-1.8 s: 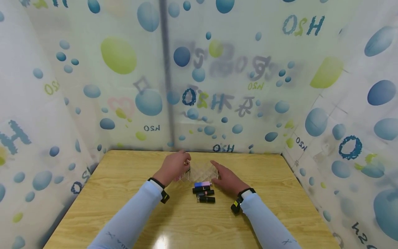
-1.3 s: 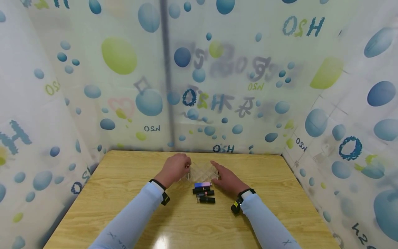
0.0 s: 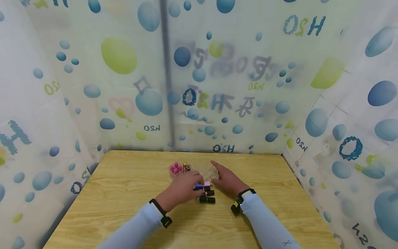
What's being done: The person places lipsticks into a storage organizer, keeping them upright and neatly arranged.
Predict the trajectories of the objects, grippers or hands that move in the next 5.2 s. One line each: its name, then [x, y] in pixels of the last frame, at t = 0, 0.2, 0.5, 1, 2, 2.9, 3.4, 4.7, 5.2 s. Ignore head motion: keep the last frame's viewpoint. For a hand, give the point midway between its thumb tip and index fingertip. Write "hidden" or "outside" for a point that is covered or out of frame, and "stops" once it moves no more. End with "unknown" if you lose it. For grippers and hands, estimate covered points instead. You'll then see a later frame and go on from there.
black lipstick with thin gold band: [207, 200] [207, 200] [208, 200] [207, 200] [197, 199] [184, 172] [184, 169] [185, 173] [185, 173]
left hand: [199, 189] [201, 199] [201, 202] [198, 203] [195, 192] [183, 166] [183, 161] [182, 171] [182, 171]

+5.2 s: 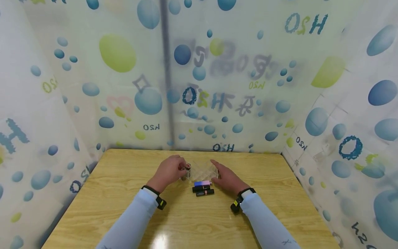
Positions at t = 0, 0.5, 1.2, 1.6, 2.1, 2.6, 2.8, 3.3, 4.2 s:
black lipstick with pink band: [205, 193] [205, 193] [205, 193] [205, 193] [205, 193] [205, 193] [205, 193] [204, 193] [201, 169]
left hand: [182, 171] [176, 164] [176, 168] stops
right hand: [208, 170] [208, 170] [208, 169] [209, 169] [214, 186] [209, 193] [208, 194] [206, 192] [197, 165]

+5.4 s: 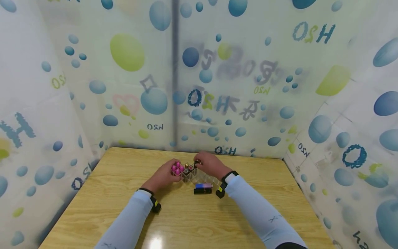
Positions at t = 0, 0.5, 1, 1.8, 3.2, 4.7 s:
black lipstick with gold trim: [203, 191] [203, 191] [203, 191] [202, 191] [204, 189] [200, 168]
right hand: [191, 164] [190, 165] [195, 167] [204, 193] [203, 190] [196, 165]

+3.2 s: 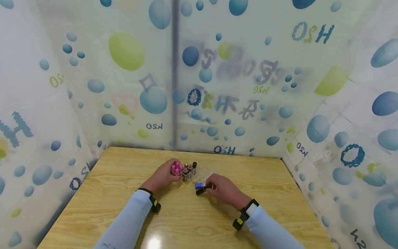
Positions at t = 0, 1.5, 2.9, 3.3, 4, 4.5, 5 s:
black lipstick with gold trim: [204, 189] [200, 167] [198, 170] stops
right hand: [203, 189] [196, 165] [196, 167] [202, 179] [202, 188] [201, 188] [204, 192]

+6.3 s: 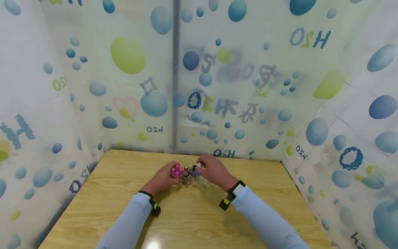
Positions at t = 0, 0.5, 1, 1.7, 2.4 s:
blue and pink lipstick: [198, 170] [194, 172] [193, 175] stops
right hand: [194, 167] [190, 169] [190, 173] stops

